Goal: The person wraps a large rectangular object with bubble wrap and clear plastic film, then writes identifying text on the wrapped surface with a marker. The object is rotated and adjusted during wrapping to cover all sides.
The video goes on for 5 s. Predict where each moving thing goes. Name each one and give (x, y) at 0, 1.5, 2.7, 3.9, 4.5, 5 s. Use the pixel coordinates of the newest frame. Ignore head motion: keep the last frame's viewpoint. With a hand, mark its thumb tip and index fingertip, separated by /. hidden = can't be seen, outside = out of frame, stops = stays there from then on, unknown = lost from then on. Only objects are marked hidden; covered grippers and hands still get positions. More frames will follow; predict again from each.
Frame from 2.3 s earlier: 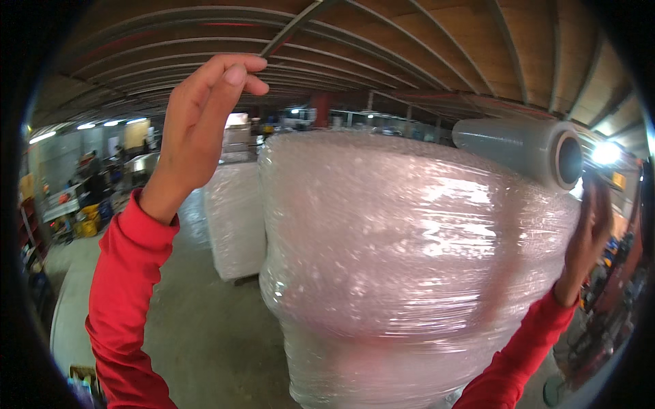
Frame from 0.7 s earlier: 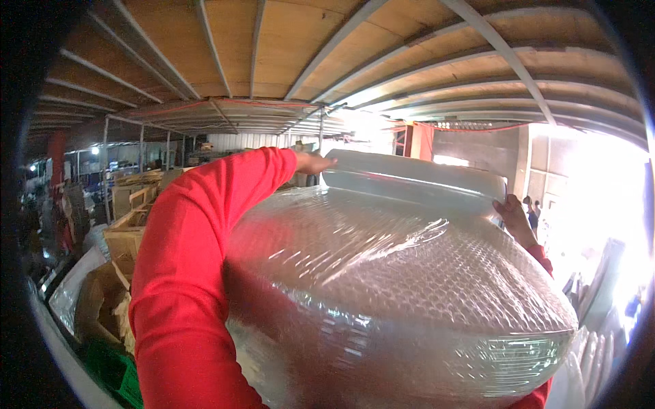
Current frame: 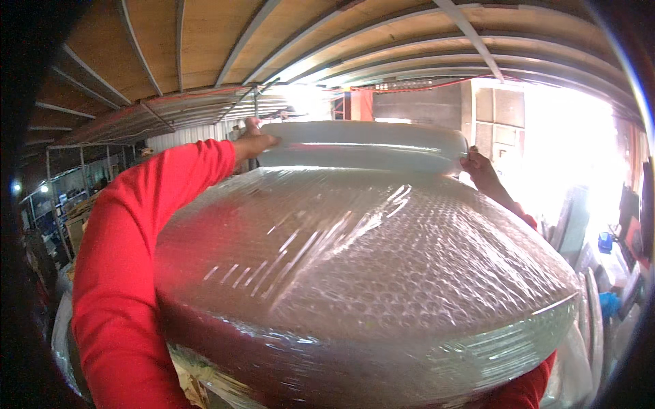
roll of clear stretch film: (363, 146) outside outside outside outside outside
left hand: (283, 137)/(260, 119) (60, 224)/(100, 257) (192, 387)/(181, 370) (469, 392)/(473, 387) unknown

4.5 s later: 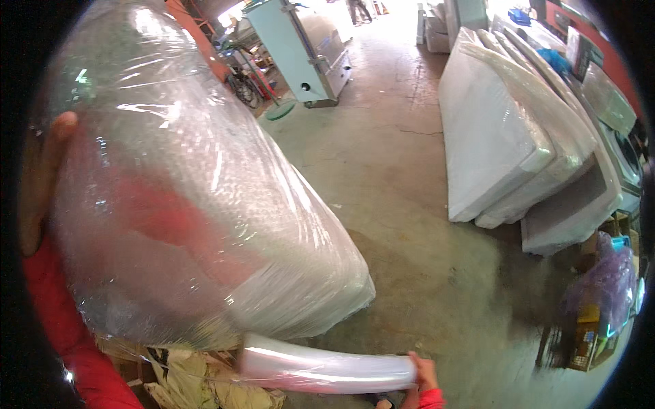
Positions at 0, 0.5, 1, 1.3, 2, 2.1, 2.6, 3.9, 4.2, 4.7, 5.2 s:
roll of clear stretch film: (327, 369) (438, 331) (432, 332) (448, 328) (510, 278) (509, 259) (430, 129) (212, 87) (162, 86) (129, 130) (126, 143)
right hand: (412, 355)/(408, 364) (418, 335)/(429, 330) (417, 335)/(427, 327) (424, 334)/(434, 325) (490, 302)/(496, 297) (493, 288)/(498, 284) (451, 161)/(455, 153) (235, 92)/(237, 91) (174, 88)/(172, 88) (139, 142)/(135, 143) (130, 153)/(128, 156)

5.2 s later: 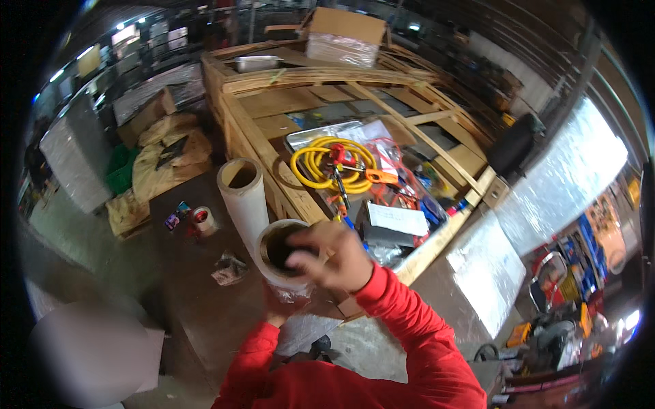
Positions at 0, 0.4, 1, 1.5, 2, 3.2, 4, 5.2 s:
roll of clear stretch film: (288, 264) (289, 258) (274, 315) hidden hidden hidden hidden hidden
black permanent marker: hidden hidden (228, 344) outside hidden hidden hidden hidden
black marker cap: hidden hidden (222, 354) outside hidden hidden hidden hidden
left hand: (310, 298)/(284, 268) (309, 301)/(291, 281) outside outside unknown
right hand: (299, 253)/(300, 237) (327, 202)/(337, 193) (220, 347)/(219, 339) outside unknown

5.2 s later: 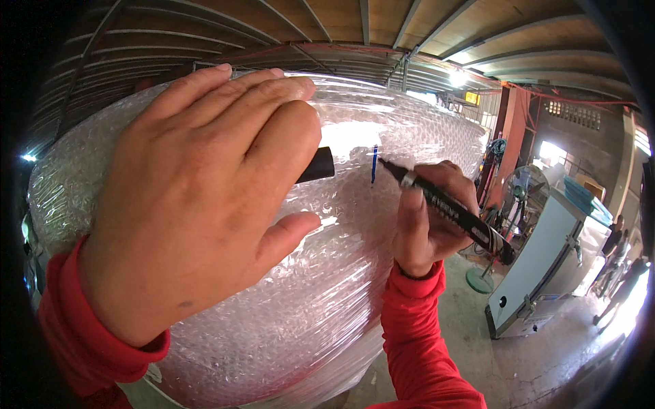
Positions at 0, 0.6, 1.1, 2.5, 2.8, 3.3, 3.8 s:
black permanent marker: (448, 208) (464, 202) (460, 195) (469, 204) (476, 200) (470, 200) (476, 193)
black marker cap: (315, 166) (307, 167) (304, 167) (288, 168) (287, 170) (284, 170) (279, 171)
left hand: (275, 212)/(287, 144) (274, 212)/(274, 147) (270, 208)/(274, 148) (259, 209)/(265, 149) (272, 223)/(264, 148) (268, 234)/(267, 143) (264, 233)/(257, 150)
right hand: (399, 188)/(416, 172) (426, 184)/(443, 170) (417, 179)/(427, 170) (425, 187)/(435, 181) (452, 184)/(460, 174) (429, 178)/(440, 171) (448, 170)/(449, 165)

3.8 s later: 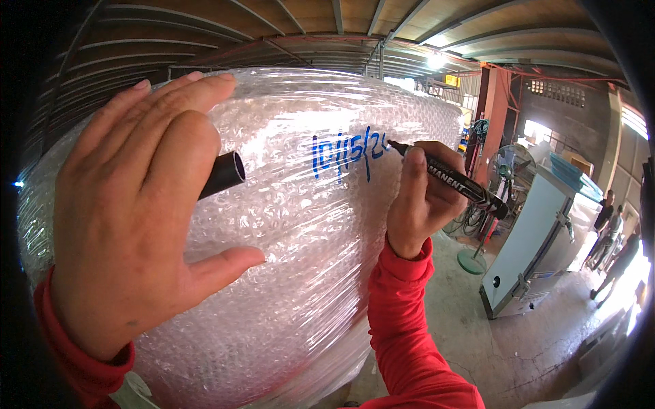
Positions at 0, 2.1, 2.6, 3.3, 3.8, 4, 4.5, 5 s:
black permanent marker: (450, 177) (420, 244) (425, 230) (432, 223) (454, 274) (440, 266) (435, 267) (444, 269)
black marker cap: (223, 174) (223, 187) (224, 184) (218, 185) (208, 190) (304, 373) (295, 352) (297, 351)
left hand: (220, 239)/(193, 157) (222, 266)/(181, 176) (235, 263)/(190, 172) (226, 265)/(189, 168) (236, 270)/(181, 191) (306, 354)/(246, 332) (290, 362)/(275, 337) (293, 359)/(279, 333)
right hand: (417, 153)/(418, 148) (363, 229)/(378, 212) (379, 208)/(390, 199) (400, 200)/(402, 200) (435, 266)/(431, 249) (427, 265)/(423, 247) (414, 260)/(415, 247) (425, 260)/(423, 247)

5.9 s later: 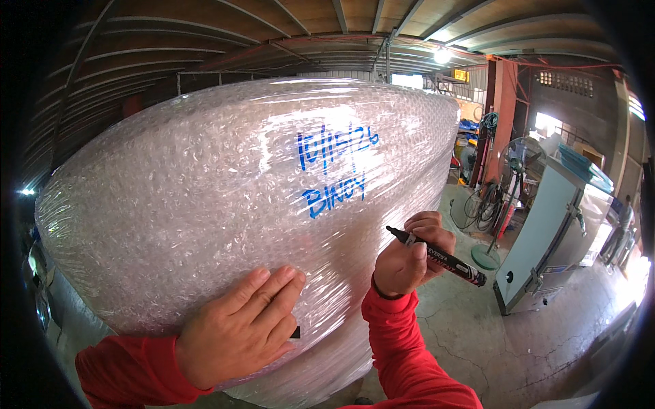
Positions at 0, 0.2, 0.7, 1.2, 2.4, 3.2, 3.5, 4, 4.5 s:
black permanent marker: (438, 256) (436, 262) (381, 278) (363, 275) (388, 265) (414, 254) (407, 253) stops
black marker cap: (295, 333) (295, 334) (302, 339) (299, 344) (293, 344) stops
left hand: (291, 342)/(279, 317) (290, 343)/(280, 316) (294, 338)/(277, 320) (293, 340)/(271, 325) (292, 341)/(261, 330) (291, 345)/(259, 334) (290, 346)/(257, 336) stops
right hand: (417, 250)/(420, 236) (411, 255)/(415, 240) (337, 270)/(353, 251) (315, 262)/(331, 245) (338, 250)/(354, 237) (381, 242)/(390, 227) (371, 243)/(382, 228) (370, 237)/(381, 223) (362, 238)/(374, 225)

